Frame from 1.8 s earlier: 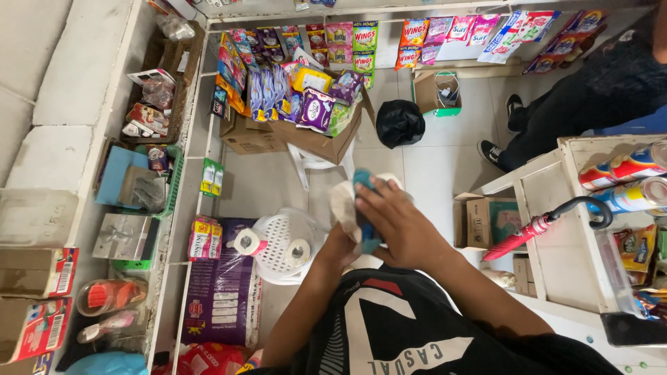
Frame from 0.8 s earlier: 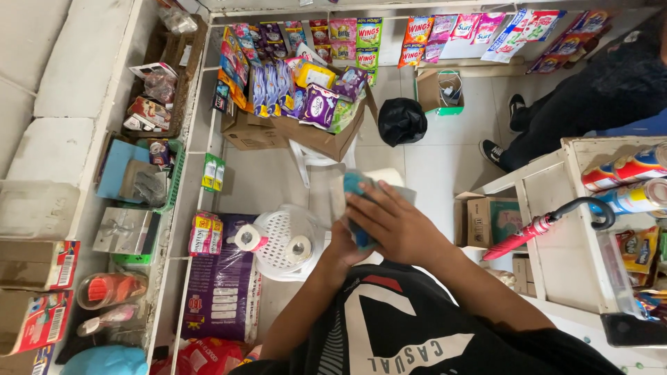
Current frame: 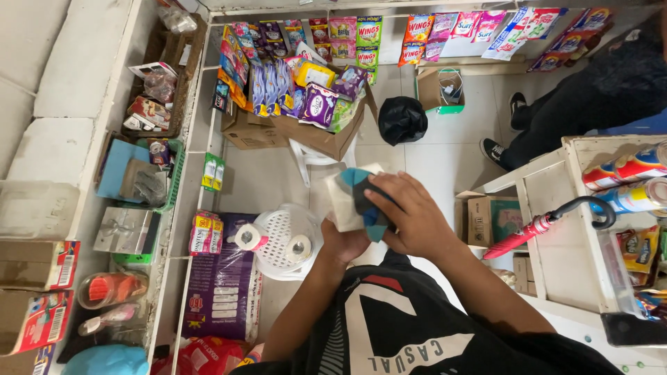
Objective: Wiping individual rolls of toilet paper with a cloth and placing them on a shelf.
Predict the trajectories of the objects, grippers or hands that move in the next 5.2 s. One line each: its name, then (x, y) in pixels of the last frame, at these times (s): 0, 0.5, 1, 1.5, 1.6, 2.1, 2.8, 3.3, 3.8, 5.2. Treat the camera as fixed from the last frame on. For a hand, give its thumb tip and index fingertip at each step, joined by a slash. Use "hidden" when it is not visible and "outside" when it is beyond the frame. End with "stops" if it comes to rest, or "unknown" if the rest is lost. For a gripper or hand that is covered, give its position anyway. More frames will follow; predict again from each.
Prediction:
wrapped toilet paper roll with blue label: (349, 198) (355, 195) (348, 194) (343, 206) (349, 206) (353, 200) (377, 175) (343, 184) (274, 320) (195, 322)
teal and gray cloth: (368, 202) (366, 200) (379, 186) (372, 190) (359, 204) (375, 193) (400, 165) (374, 188) (329, 227) (335, 262)
left hand: (337, 206)/(363, 189) (336, 207)/(370, 188) (327, 198)/(359, 183) (326, 200)/(354, 195) (329, 204)/(355, 197) (364, 207)/(371, 199) (365, 174)/(392, 165) (329, 195)/(351, 171) (271, 341)/(272, 312) (236, 333)/(186, 356)
right hand: (366, 228)/(364, 190) (366, 234)/(361, 199) (383, 215)/(374, 187) (376, 221)/(364, 193) (365, 236)/(352, 211) (368, 239)/(362, 183) (406, 195)/(392, 162) (394, 198)/(368, 196) (331, 230)/(323, 225) (227, 316)/(179, 301)

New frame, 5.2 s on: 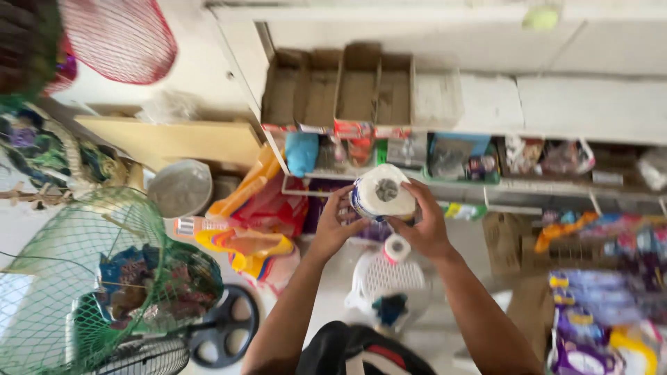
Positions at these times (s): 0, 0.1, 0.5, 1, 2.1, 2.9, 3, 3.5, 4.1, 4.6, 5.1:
wrapped toilet paper roll with blue label: (384, 194) (374, 162) outside outside outside hidden hidden hidden hidden hidden hidden
teal and gray cloth: (390, 308) (390, 308) (390, 308) (390, 308) (390, 308) (390, 308) (390, 308) (399, 294) (516, 359) outside outside
wrapped toilet paper roll with blue label: hidden hidden hidden hidden hidden hidden hidden (403, 277) (455, 300) (500, 344) (510, 351)
left hand: (367, 224)/(351, 188) (356, 191)/(337, 162) outside outside outside (379, 277)/(375, 268) (376, 289)/(379, 273) (385, 300)/(400, 268) (449, 295)/(455, 274) (488, 335)/(491, 335) (507, 356)/(506, 338)
right hand: (386, 217)/(403, 182) (374, 195)/(400, 151) outside outside outside (415, 331)/(440, 325) (404, 319)/(435, 317) (392, 291)/(407, 297) (495, 364)/(509, 363) outside/(533, 367) outside

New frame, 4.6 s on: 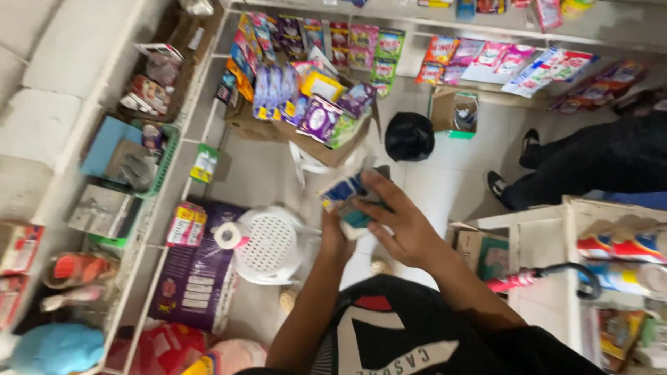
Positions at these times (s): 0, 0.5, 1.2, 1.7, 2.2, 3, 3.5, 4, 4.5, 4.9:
teal and gray cloth: (365, 203) (383, 247) (376, 264) (371, 264) (370, 275) (349, 299) (382, 267) (391, 268) (369, 274) (387, 236)
wrapped toilet paper roll with blue label: (345, 198) (347, 199) (340, 216) (343, 211) (336, 207) (348, 211) (349, 226) (355, 230) (341, 224) (345, 226)
left hand: (339, 202)/(340, 198) (351, 203)/(339, 194) (360, 230)/(329, 197) (352, 223)/(336, 209) (329, 222)/(326, 208) (316, 224)/(344, 208) (322, 219)/(347, 208) (325, 229)/(344, 215) (307, 228)/(332, 209) (323, 235)/(332, 220)
right hand: (369, 225)/(353, 203) (387, 231)/(371, 195) (356, 258)/(359, 202) (362, 239)/(348, 208) (363, 260)/(344, 222) (351, 284)/(331, 255) (374, 255)/(368, 201) (385, 241)/(377, 199) (361, 269)/(348, 235) (375, 211)/(363, 212)

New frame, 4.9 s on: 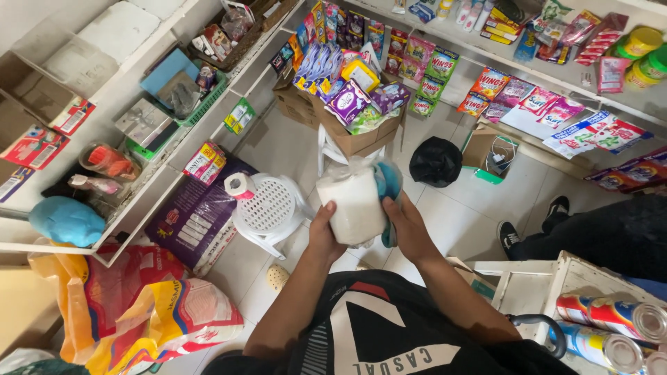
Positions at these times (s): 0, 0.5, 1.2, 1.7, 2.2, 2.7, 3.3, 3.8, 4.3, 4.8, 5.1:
teal and gray cloth: (389, 196) (360, 208) (420, 230) (425, 228) (386, 226) (378, 224) (451, 218) (469, 210) (499, 220) (448, 198) (508, 182)
wrapped toilet paper roll with blue label: (353, 206) (354, 208) (380, 225) (396, 251) (392, 212) (394, 216) (417, 224) (434, 194) (440, 196) (420, 193) (440, 208)
left hand: (330, 207)/(343, 198) (336, 198)/(355, 203) (356, 200)/(380, 203) (395, 240)/(419, 226) (371, 195)/(401, 204) (378, 211)/(400, 224) (399, 257)/(423, 202) (401, 182)/(438, 182) (409, 180)/(442, 178) (391, 180)/(424, 181) (411, 189)/(442, 189)
right hand: (386, 195)/(374, 197) (365, 235)/(361, 200) (431, 196)/(417, 214) (405, 241)/(422, 220) (374, 253)/(391, 218) (368, 257)/(367, 227) (432, 225)/(457, 203) (463, 219)/(472, 192) (491, 236)/(512, 210) (441, 226)/(446, 190) (491, 205)/(510, 177)

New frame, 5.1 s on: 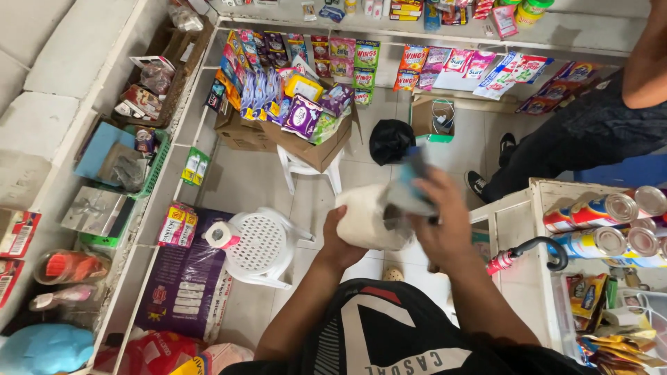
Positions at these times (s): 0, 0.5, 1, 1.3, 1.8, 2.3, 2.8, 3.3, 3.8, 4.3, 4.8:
teal and gray cloth: (413, 185) (378, 219) (354, 217) (343, 227) (400, 212) (390, 235) (372, 207) (374, 206) (379, 203) (375, 202) (386, 213)
wrapped toilet paper roll with blue label: (372, 217) (343, 198) (353, 205) (368, 193) (362, 220) (376, 260) (361, 210) (367, 207) (371, 218) (375, 227) (378, 234)
left hand: (339, 207)/(369, 197) (313, 192)/(344, 182) (320, 205)/(353, 193) (325, 201)/(366, 196) (330, 217)/(361, 214) (361, 243)/(374, 228) (364, 212)/(350, 198) (375, 218)/(353, 195) (391, 238)/(367, 200) (397, 250)/(378, 207) (392, 257)/(382, 217)
right hand: (404, 211)/(413, 180) (382, 236)/(379, 215) (348, 245)/(348, 211) (352, 248)/(341, 230) (404, 212)/(386, 207) (401, 237)/(378, 222) (377, 233)/(362, 211) (374, 224)/(364, 205) (382, 221)/(371, 199) (388, 221)/(372, 201) (389, 222)/(371, 207)

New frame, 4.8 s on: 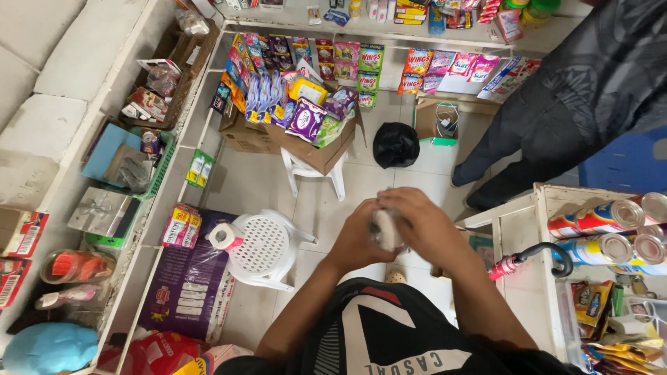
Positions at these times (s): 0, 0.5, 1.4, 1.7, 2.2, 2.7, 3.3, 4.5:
teal and gray cloth: (394, 207) (403, 217) (388, 228) (372, 240) (365, 246) (356, 250) (367, 234) (363, 228)
wrapped toilet paper roll with blue label: (386, 229) (364, 205) (362, 230) (359, 220) (356, 225) (359, 223) (360, 238) (359, 226)
left hand: (400, 252)/(390, 212) (358, 198)/(337, 181) (345, 207)/(371, 207) (344, 204)/(371, 206) (344, 206)/(370, 208) (343, 204)/(369, 208) (342, 200)/(360, 218) (341, 200)/(362, 210)
right hand: (397, 217)/(378, 202) (383, 222)/(390, 190) (375, 236)/(372, 220) (361, 257)/(354, 239) (353, 265)/(345, 248) (350, 265)/(338, 253) (365, 240)/(350, 229) (358, 237)/(347, 226)

